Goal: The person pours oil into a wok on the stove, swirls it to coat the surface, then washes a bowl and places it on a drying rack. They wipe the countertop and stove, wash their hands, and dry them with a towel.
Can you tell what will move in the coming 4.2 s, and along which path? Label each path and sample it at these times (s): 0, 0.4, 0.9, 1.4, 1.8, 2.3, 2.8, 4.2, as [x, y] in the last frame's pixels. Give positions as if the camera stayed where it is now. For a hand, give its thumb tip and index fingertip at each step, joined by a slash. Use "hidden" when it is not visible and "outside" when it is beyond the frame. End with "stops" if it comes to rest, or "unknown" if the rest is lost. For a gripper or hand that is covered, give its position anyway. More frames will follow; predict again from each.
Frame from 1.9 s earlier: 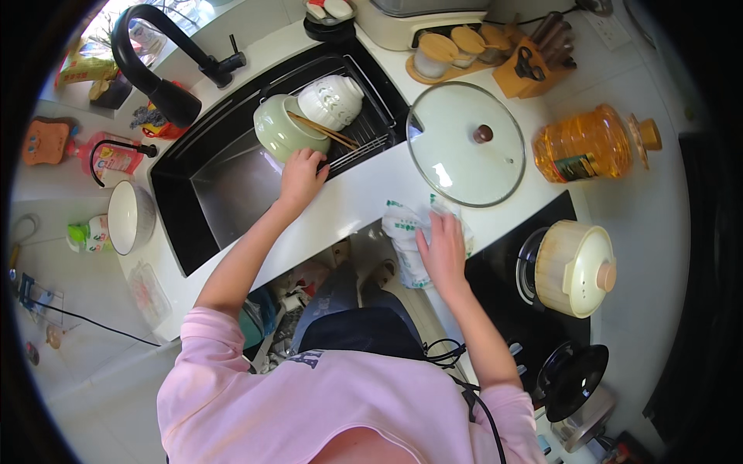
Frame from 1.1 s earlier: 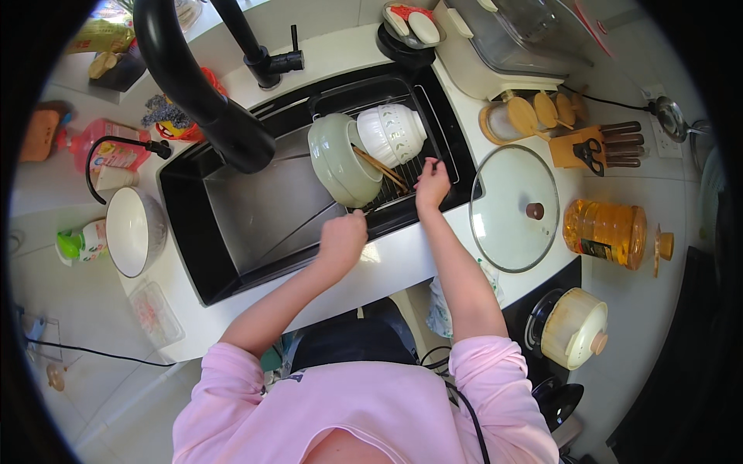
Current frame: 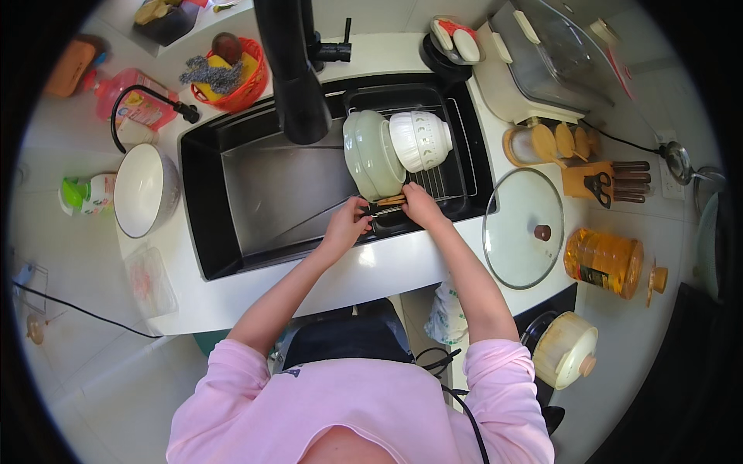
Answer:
white cloth with green print: [446, 313] [446, 313] [451, 305] [434, 299] [381, 311] [192, 300] [284, 281] [481, 436]
clear plastic food tray: [151, 282] [151, 282] [151, 282] [157, 268] [149, 283] [149, 283] [149, 283] hidden
left hand: [365, 220]/[366, 206] [336, 239]/[340, 225] [183, 305]/[165, 304] [152, 284]/[164, 300] [168, 309]/[176, 307] [198, 324]/[199, 313] [227, 326]/[225, 314] [463, 415]/[462, 412]
right hand: [404, 204]/[405, 189] [410, 217]/[412, 198] [468, 289]/[467, 271] [429, 293]/[411, 291] [402, 262]/[391, 269] [220, 299]/[199, 289] [307, 297]/[284, 291] [476, 443]/[479, 441]

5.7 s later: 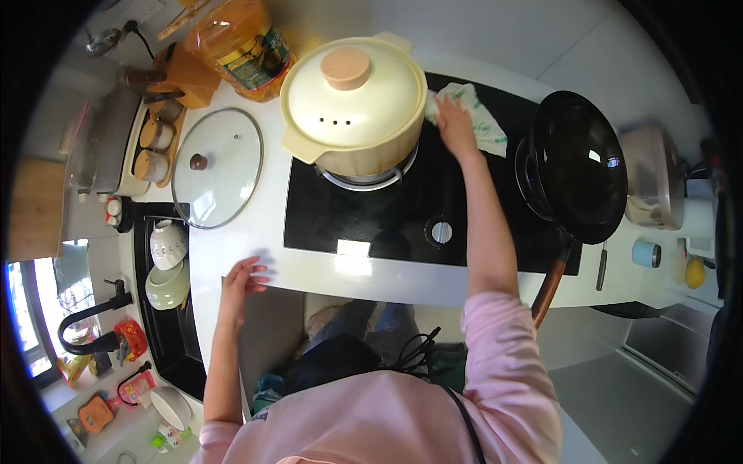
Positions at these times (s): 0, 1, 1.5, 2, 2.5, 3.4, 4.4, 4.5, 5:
white cloth with green print: [469, 116] [304, 229] [300, 239] [304, 235] [310, 231] [191, 132] [229, 137] [215, 155] [183, 306]
glass pot lid with brown knob: [217, 168] [221, 169] [130, 227] [122, 254] [140, 248] [145, 246] [139, 251] stops
left hand: [247, 266]/[257, 259] [221, 150]/[211, 150] [113, 220]/[119, 220] [116, 247]/[118, 254] [138, 241]/[141, 248] [141, 239]/[146, 247] [123, 242]/[123, 246] [114, 252]/[115, 253] [184, 356]/[180, 350]
right hand: [435, 115]/[436, 99] [327, 255]/[314, 233] [336, 249]/[320, 227] [347, 252]/[331, 230] [354, 254]/[339, 231] [211, 129]/[211, 115] [278, 121]/[273, 107] [265, 145]/[261, 125] [212, 290]/[197, 290]

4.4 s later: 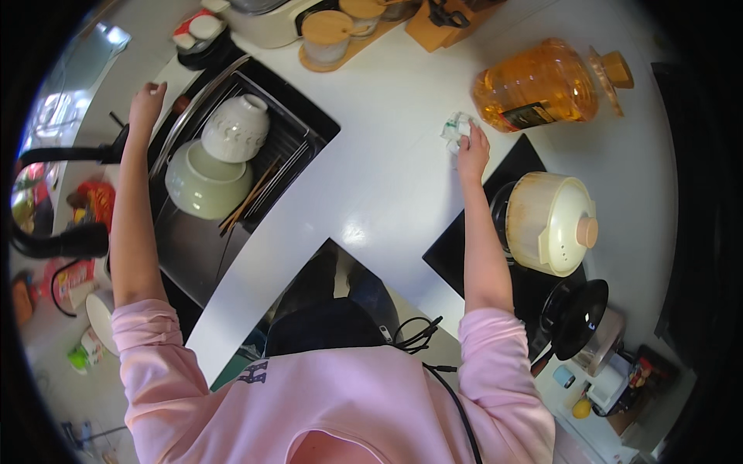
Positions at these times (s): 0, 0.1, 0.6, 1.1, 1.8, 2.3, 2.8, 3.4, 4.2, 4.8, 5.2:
white cloth with green print: [457, 131] [440, 134] [268, 237] [316, 244] [156, 317] [152, 296] [159, 329] [211, 347] [203, 352] stops
left hand: [164, 82]/[156, 86] [152, 91]/[149, 91] [213, 307]/[207, 296] [258, 352]/[254, 344] [157, 312]/[134, 305] [141, 310]/[133, 301] [155, 360]/[148, 352] [233, 349]/[209, 337] [187, 282]/[166, 248] [194, 317]/[187, 299] [203, 288]/[200, 270]
right hand: [464, 137]/[470, 122] [439, 143]/[453, 126] [281, 233]/[260, 223] [328, 239]/[302, 232] [141, 313]/[133, 310] [151, 269]/[142, 261] [189, 298]/[174, 303] [250, 324]/[232, 329] [265, 130]/[266, 120] [219, 31]/[211, 15] [210, 26]/[196, 14]

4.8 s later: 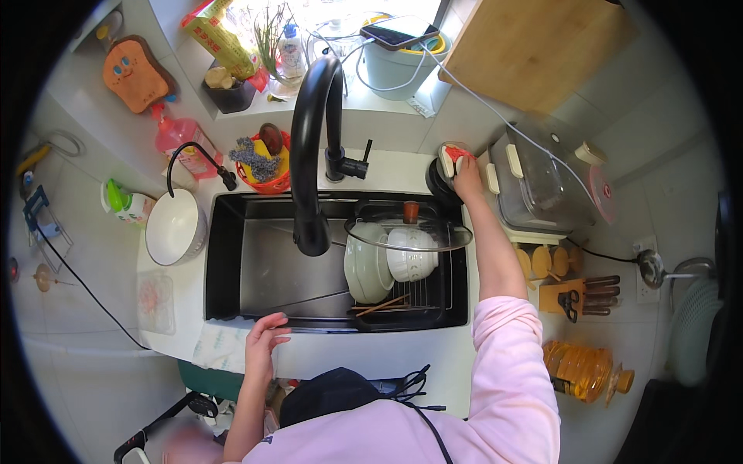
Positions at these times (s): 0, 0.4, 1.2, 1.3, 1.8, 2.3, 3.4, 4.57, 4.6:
white oval soap bar: [462, 166] [465, 168] [366, 286] [351, 287] [353, 288] [398, 256] [464, 167] stops
left hand: [273, 331]/[279, 314] [307, 326]/[315, 313] [345, 279]/[357, 274] [328, 278]/[348, 279] [325, 273]/[346, 281] [371, 251]/[390, 238] [358, 289]/[374, 239] [268, 317]/[295, 303] [270, 319]/[292, 304]
right hand: [458, 171]/[465, 153] [459, 163]/[462, 144] [339, 282]/[348, 276] [326, 281]/[330, 273] [319, 282]/[315, 275] [377, 259]/[404, 218] [360, 303]/[381, 240] [241, 347]/[234, 328] [242, 350]/[236, 334]

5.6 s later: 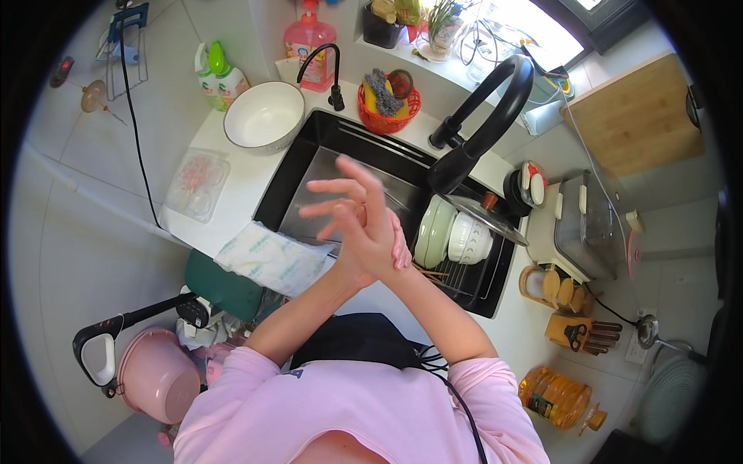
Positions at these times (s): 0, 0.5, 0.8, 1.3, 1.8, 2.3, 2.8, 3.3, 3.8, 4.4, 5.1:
left hand: [351, 214]/[389, 222] [385, 265]/[389, 254] [445, 308]/[421, 284] [470, 236]/[481, 248] [538, 205]/[548, 193] [524, 351]/[556, 314] [507, 303]/[500, 322] [498, 405]/[512, 365] [494, 440]/[521, 405] [411, 343]/[434, 345] [390, 271]/[379, 272]
right hand: [333, 213]/[337, 161] [354, 222]/[360, 237] [448, 225]/[444, 266] [523, 280]/[516, 231] [490, 239]/[523, 230] [508, 331]/[510, 272] [503, 302]/[487, 296] [495, 387]/[490, 391] [489, 457]/[526, 431] [425, 372]/[439, 301] [381, 212]/[353, 224]

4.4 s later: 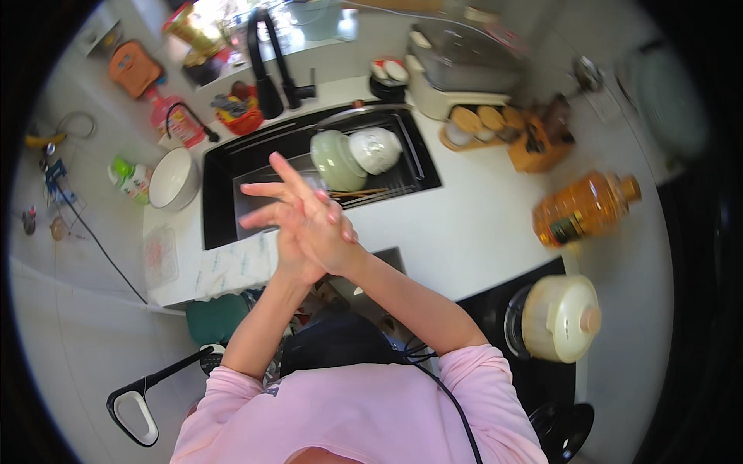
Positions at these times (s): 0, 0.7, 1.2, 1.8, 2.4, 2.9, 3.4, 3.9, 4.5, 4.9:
black gooseneck faucet: [258, 58] [258, 58] [258, 58] [278, 41] [241, 63] stops
left hand: [287, 203]/[322, 199] [293, 196]/[293, 206] [266, 180]/[267, 165] [281, 175]/[289, 170] [281, 166]/[290, 164] [289, 142]/[301, 145] [287, 156]/[283, 166] [280, 155]/[289, 162] [266, 163]/[279, 159] [276, 168]/[286, 167]
right hand: [286, 201]/[278, 156] [265, 166]/[255, 190] [328, 122]/[326, 111] [320, 117]/[323, 119] [344, 79]/[332, 78] [356, 89]/[343, 79] [286, 153]/[281, 167] [278, 147]/[279, 165] [271, 158]/[268, 167] [253, 180]/[258, 180]

